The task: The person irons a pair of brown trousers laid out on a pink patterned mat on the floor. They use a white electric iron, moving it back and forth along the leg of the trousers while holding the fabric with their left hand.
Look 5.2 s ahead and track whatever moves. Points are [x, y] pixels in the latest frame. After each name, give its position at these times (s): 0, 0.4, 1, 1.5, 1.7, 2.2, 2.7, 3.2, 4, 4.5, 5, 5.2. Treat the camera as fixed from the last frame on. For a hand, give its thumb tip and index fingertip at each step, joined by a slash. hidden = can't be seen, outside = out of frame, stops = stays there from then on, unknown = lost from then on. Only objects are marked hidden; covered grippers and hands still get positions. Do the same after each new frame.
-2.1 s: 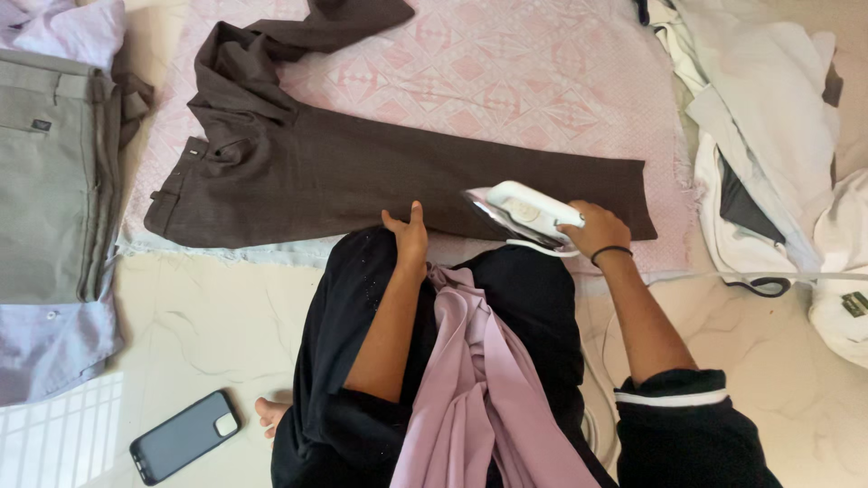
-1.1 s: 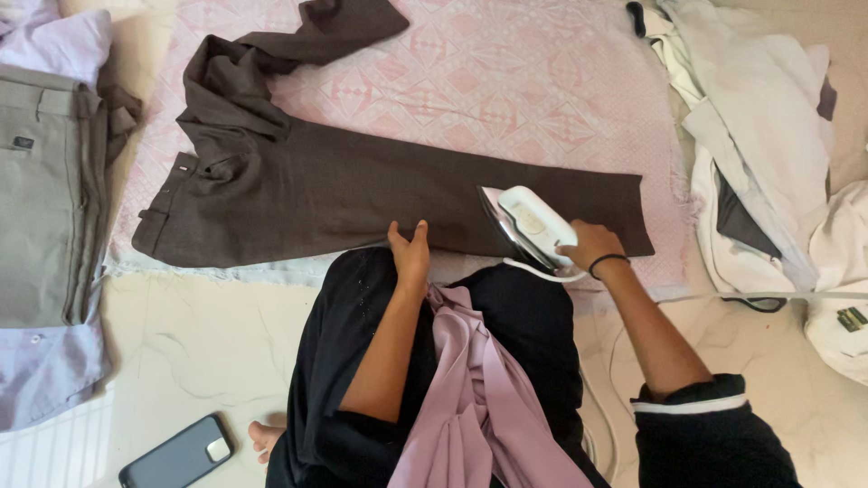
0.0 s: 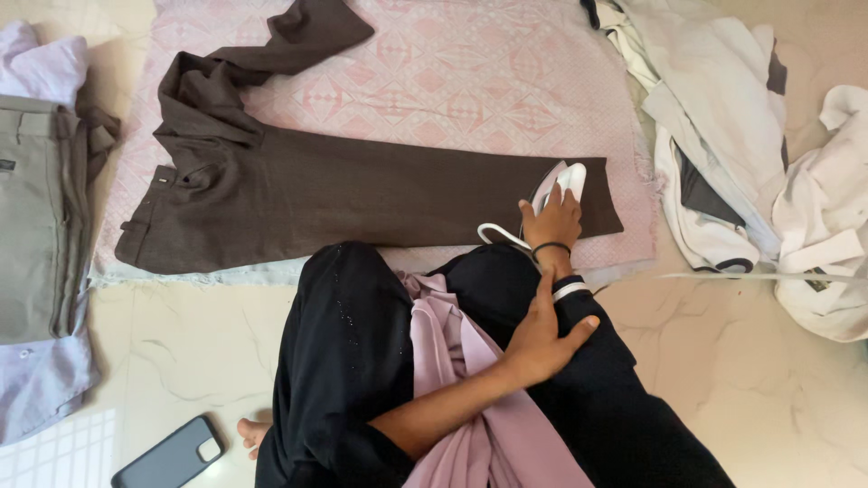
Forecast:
white electric iron: [557, 198] [556, 197] [553, 208] [546, 223] [559, 208] [498, 204] [482, 218] [482, 218] [482, 218] [482, 218] [487, 213] [519, 216]
left hand: [592, 316]/[544, 265] [379, 361]/[365, 354] [228, 421]/[232, 440] [512, 334]/[517, 311] [464, 274]/[461, 263] [471, 282]/[462, 264] [562, 357]/[541, 337] [214, 434]/[228, 453] [225, 426]/[233, 452] [210, 438]/[225, 453] [217, 429]/[226, 457] [222, 432]/[233, 454]
right hand: [521, 206]/[558, 185] [536, 191]/[567, 168] [575, 182]/[580, 192] [554, 219]/[577, 201] [570, 197]/[592, 183] [501, 213]/[510, 186] [471, 184]/[479, 165] [466, 157]/[477, 146] [413, 218]/[403, 202] [551, 115]/[552, 121] [499, 205]/[505, 199] [527, 214]/[539, 202]

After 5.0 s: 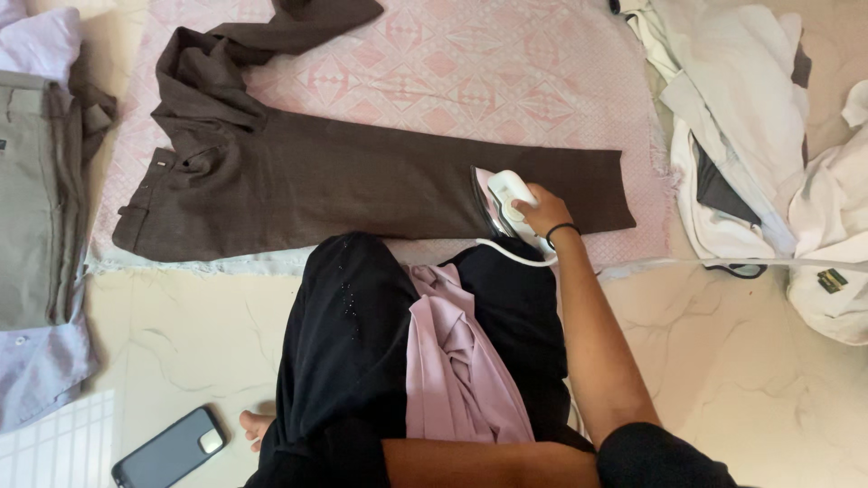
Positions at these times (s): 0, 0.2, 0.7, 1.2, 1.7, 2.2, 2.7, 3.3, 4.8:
white electric iron: [511, 210] [544, 215] [578, 198] [463, 209] [517, 201] [567, 209] [412, 200] [486, 207] [346, 216]
left hand: [226, 413]/[234, 440] [231, 416]/[241, 437] [582, 468]/[606, 473] [472, 266]/[466, 249] [472, 272]/[465, 262] [472, 269]/[464, 258] [473, 271]/[463, 259] [464, 265]/[446, 247] [441, 250]/[418, 230]
right hand: [518, 199]/[524, 193] [547, 210]/[559, 198] [573, 192]/[600, 187] [472, 216]/[489, 204] [522, 213]/[546, 192] [572, 236]/[597, 207] [441, 224]/[445, 172] [521, 211]/[532, 195] [419, 215]/[408, 191]

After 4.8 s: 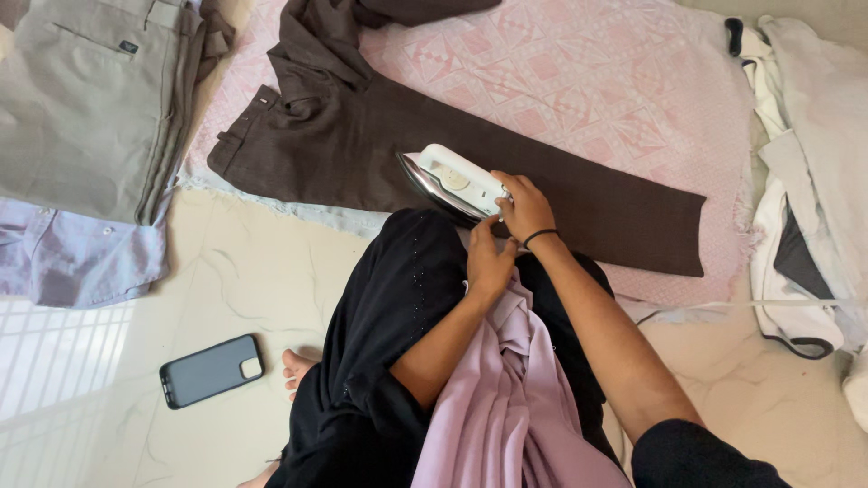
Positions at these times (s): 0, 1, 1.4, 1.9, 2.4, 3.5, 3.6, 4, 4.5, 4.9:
white electric iron: [456, 183] [403, 169] [455, 178] [574, 210] [505, 167] [559, 182] [572, 174] [609, 212] [645, 221] [668, 264]
left hand: [514, 241]/[496, 216] [460, 194]/[443, 185] [462, 199]/[447, 188] [520, 268]/[505, 235] [510, 271]/[498, 232] stops
right hand: [500, 201]/[495, 174] [458, 179]/[447, 154] [508, 185]/[502, 166] [627, 225]/[629, 205] [535, 193]/[545, 175] [557, 214]/[576, 187] [573, 202]/[588, 175] [615, 252]/[631, 228] [668, 253]/[679, 249] [673, 301]/[691, 297]

